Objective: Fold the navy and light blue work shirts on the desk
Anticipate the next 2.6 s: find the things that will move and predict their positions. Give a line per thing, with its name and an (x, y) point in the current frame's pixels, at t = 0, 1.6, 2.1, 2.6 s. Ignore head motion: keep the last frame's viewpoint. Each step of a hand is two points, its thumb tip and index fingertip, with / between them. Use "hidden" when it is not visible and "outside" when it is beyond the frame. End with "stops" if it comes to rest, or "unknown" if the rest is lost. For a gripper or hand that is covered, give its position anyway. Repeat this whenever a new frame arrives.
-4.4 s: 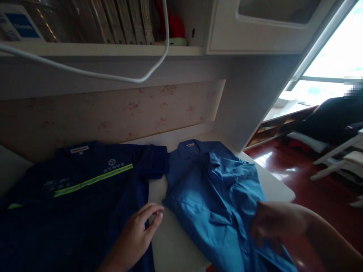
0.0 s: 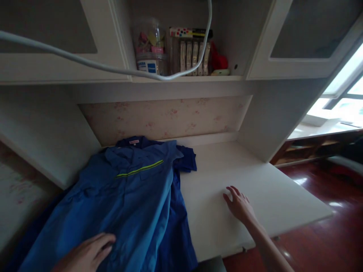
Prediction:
light blue work shirt: (119, 208) (122, 207) (156, 215) (204, 214)
right hand: (225, 194)/(225, 191) (171, 158)/(170, 161) unknown

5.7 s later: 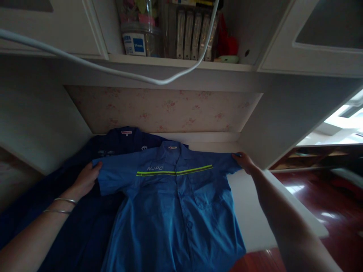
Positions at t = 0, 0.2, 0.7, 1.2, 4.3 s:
light blue work shirt: (181, 208) (181, 208) (180, 207) (181, 204) (178, 226)
left hand: (103, 161)/(104, 162) (104, 161)/(105, 161) (101, 164)/(105, 162) (114, 166)/(118, 168) unknown
right hand: (229, 154)/(230, 154) (231, 153)/(233, 150) (228, 157)/(226, 163) unknown

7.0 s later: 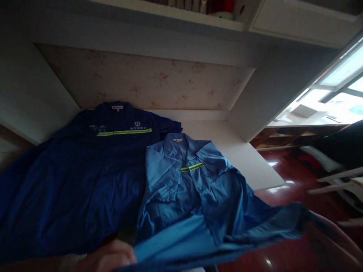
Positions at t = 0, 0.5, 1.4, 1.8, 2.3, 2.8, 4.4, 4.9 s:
light blue work shirt: hidden (186, 159) (204, 142) (205, 133) (209, 139) (200, 116) stops
navy short-sleeved work shirt: (99, 178) (99, 178) (99, 178) (99, 178) (99, 178) (99, 178) (138, 189) (153, 173)

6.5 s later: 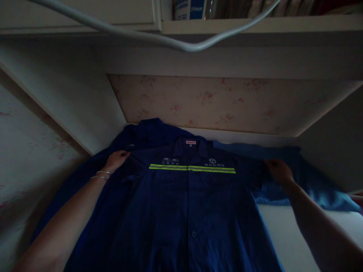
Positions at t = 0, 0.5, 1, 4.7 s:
navy short-sleeved work shirt: (192, 215) (190, 211) (192, 213) (211, 236)
left hand: (130, 153)/(128, 155) (133, 161)/(133, 165) (150, 156)/(148, 153) (152, 182)/(147, 184)
right hand: (264, 161)/(265, 164) (262, 168)/(264, 170) (249, 161)/(248, 162) (319, 240)/(323, 255)

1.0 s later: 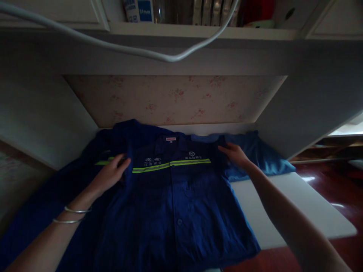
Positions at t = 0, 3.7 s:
navy short-sleeved work shirt: (177, 204) (194, 222)
left hand: (127, 158)/(126, 156) (130, 182)/(127, 186)
right hand: (219, 147)/(219, 148) (266, 196)/(270, 206)

